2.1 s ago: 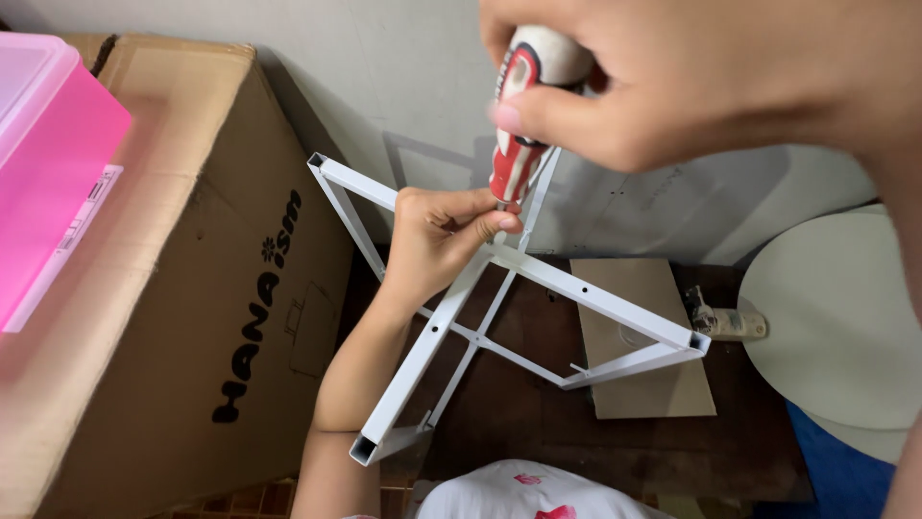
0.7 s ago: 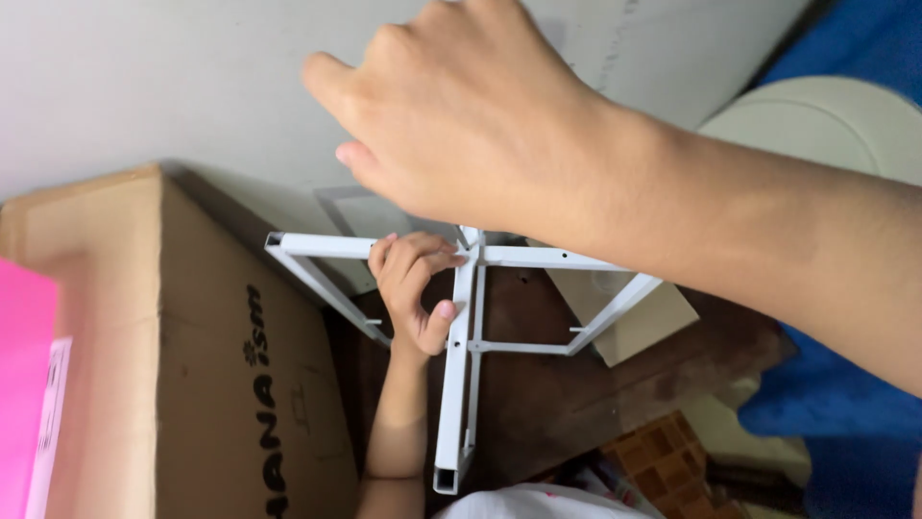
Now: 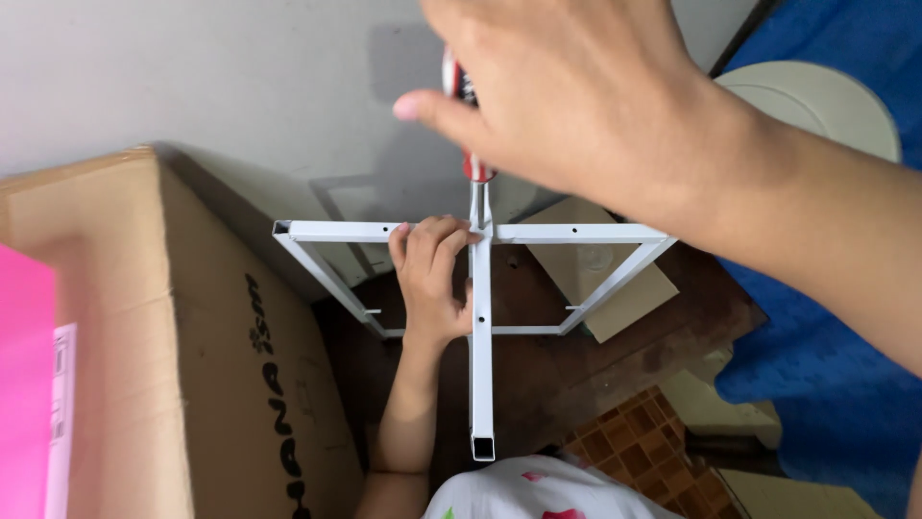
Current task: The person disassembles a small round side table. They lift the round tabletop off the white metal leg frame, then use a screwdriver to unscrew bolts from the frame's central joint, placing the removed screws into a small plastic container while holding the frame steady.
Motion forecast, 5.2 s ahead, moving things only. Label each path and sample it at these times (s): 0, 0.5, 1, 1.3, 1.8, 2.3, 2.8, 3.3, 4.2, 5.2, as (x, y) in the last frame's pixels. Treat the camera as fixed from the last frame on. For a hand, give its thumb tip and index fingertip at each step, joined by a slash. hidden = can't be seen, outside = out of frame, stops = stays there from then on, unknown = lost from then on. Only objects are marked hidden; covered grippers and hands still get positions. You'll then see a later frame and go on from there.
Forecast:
stars-and-stripes screwdriver: (470, 123) (470, 117) (478, 110) (488, 120) (506, 120) (534, 106) (536, 98) (527, 83) (516, 87) (518, 79)
white metal table leg frame: (480, 274) (480, 269) (484, 270) (485, 274) (488, 276) (499, 282) (499, 278) (499, 275) stops
left hand: (475, 280)/(468, 236) (470, 266)/(468, 232) (463, 256)/(472, 237) (476, 233)/(473, 239) (476, 231)/(474, 238) (484, 236)/(489, 239) (485, 239)/(490, 244) (481, 232)/(489, 239) (487, 231)/(489, 237) (483, 225)/(489, 230)
right hand: (430, 104)/(478, 39) (426, 86)/(453, 26) (467, 99)/(452, 59) (475, 109)/(461, 40) (496, 116)/(475, 32) (552, 77)/(556, 8) (523, 85)/outside (537, 56)/outside (502, 65)/outside (502, 61)/outside

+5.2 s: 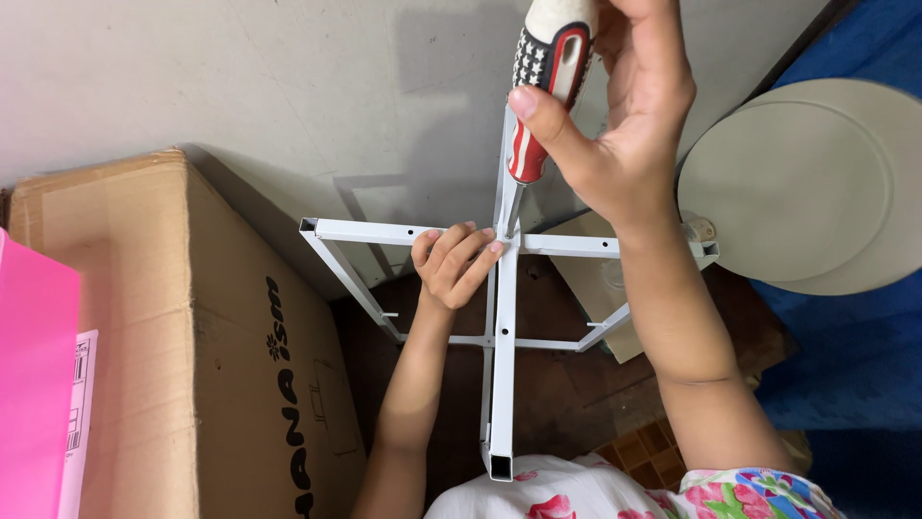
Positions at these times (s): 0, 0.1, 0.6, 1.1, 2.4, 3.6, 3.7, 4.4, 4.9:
stars-and-stripes screwdriver: (539, 101) (538, 101) (531, 96) (528, 95) (539, 95) (534, 96) (524, 98) (532, 125) (557, 134)
white metal table leg frame: (507, 277) (507, 277) (506, 273) (507, 273) (508, 276) (511, 276) (506, 276) (509, 292) (520, 291)
right hand: (524, 83)/outside (527, 85)/outside (539, 82)/outside (509, 86)/outside (556, 82)/outside (522, 71)/(565, 23) (526, 73)/(567, 32) (515, 102)/(572, 117) (526, 145)/(545, 132)

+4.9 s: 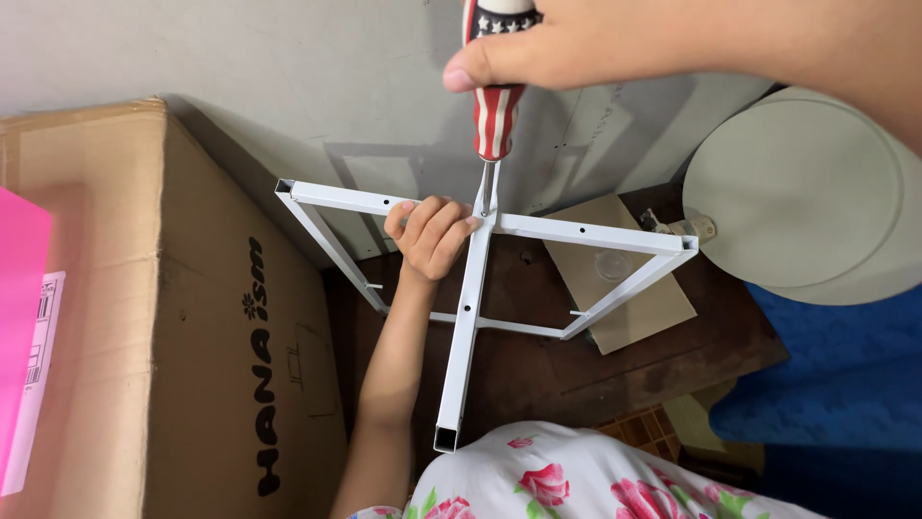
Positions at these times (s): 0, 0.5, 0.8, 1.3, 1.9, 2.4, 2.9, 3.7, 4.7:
stars-and-stripes screwdriver: (496, 87) (542, 87) (534, 91) (538, 98) (551, 104) (537, 114) (556, 107) (545, 97) (562, 96)
white metal table leg frame: (478, 257) (493, 261) (491, 261) (495, 265) (500, 273) (499, 274) (501, 272) (494, 270) (507, 277)
left hand: (457, 196)/(468, 216) (488, 216)/(479, 215) (483, 218)/(479, 217) (486, 222)/(482, 220) (491, 236)/(486, 234) (489, 238)/(484, 234) (490, 235)/(486, 232) (503, 241)/(493, 230) (515, 249)/(515, 243)
right hand: (463, 94)/(487, 86) (532, 94)/(477, 33) (533, 91)/(486, 39) (506, 100)/(481, 41) (509, 105)/(505, 40) (530, 121)/(503, 65) (522, 118)/(523, 49) (559, 96)/(564, 102) (568, 89)/outside

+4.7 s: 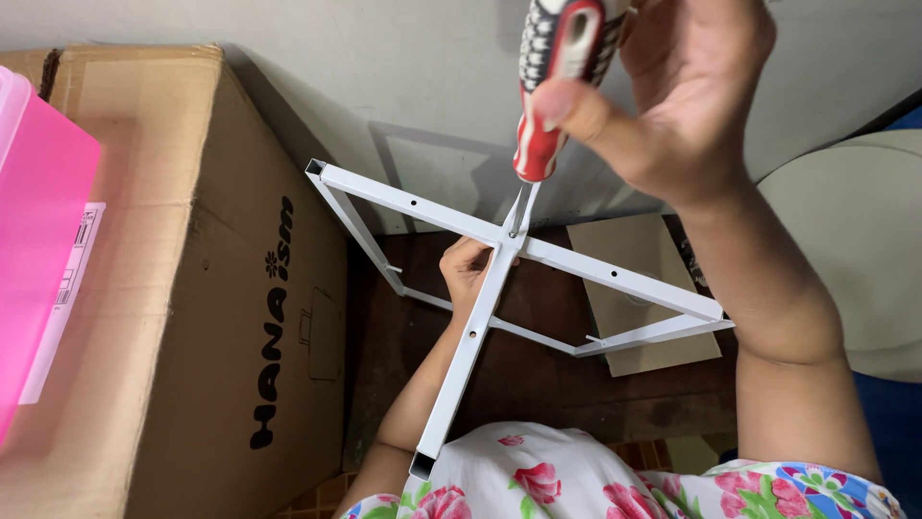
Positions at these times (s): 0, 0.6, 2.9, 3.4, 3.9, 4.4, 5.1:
stars-and-stripes screwdriver: (553, 94) (547, 104) hidden (524, 147) (531, 150) (546, 162) (559, 155)
left hand: (511, 244)/(513, 238) (510, 250)/(514, 248) (497, 254)/(501, 239) stops
right hand: (560, 86)/outside (563, 68)/(572, 55) unknown

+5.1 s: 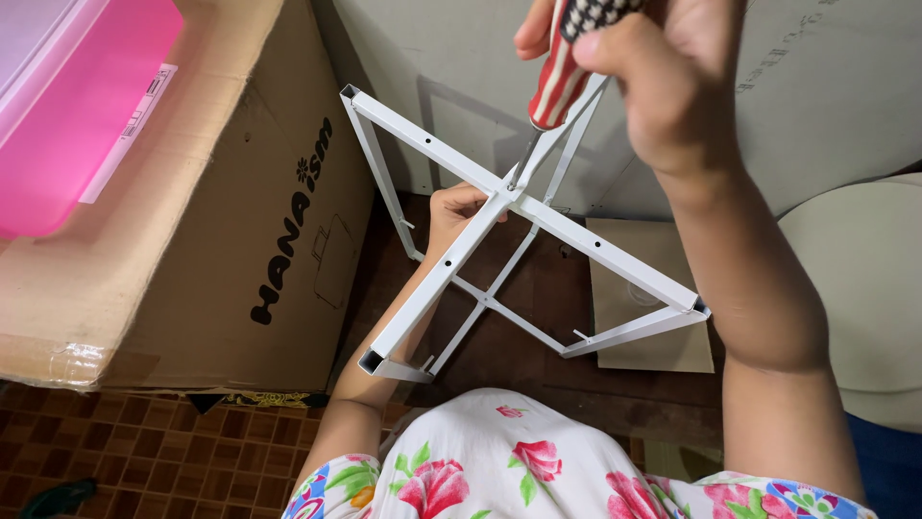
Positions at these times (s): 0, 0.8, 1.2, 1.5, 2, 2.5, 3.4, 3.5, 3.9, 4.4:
stars-and-stripes screwdriver: (563, 72) (514, 151) (513, 166) (512, 168) (505, 171) (528, 156) (523, 168) (525, 168) (669, 40) (644, 55)
left hand: (504, 207)/(505, 195) (500, 208)/(500, 199) (502, 207)/(503, 199) (504, 206)/(504, 199) (508, 195)/(490, 164) (518, 189)/(514, 162) (516, 201)/(522, 174) stops
right hand: (600, 42)/(582, 43) (504, 187)/(512, 161) (511, 186)/(508, 164) (514, 185)/(510, 166) (506, 194)/(499, 172) (518, 183)/(509, 158) (522, 181)/(513, 162) (520, 180)/(517, 159) (600, 62)/outside outside

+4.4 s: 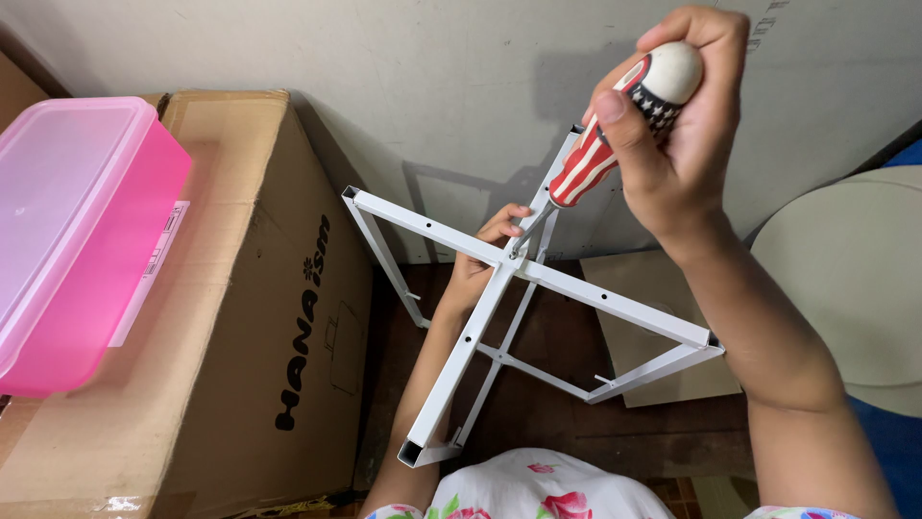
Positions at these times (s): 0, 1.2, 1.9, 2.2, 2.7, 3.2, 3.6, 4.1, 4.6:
stars-and-stripes screwdriver: (617, 137) (625, 131) (554, 134) (548, 135) (546, 142) (545, 155) (542, 145) (548, 146) (556, 142)
right hand: (606, 96)/(657, 62) (628, 86)/(673, 58) (548, 122)/(546, 79) (495, 128)/(541, 96) (536, 123)/(542, 82) (532, 147)/(533, 85) (538, 136)/(550, 96) (527, 143)/(560, 99) (541, 154)/(565, 108)

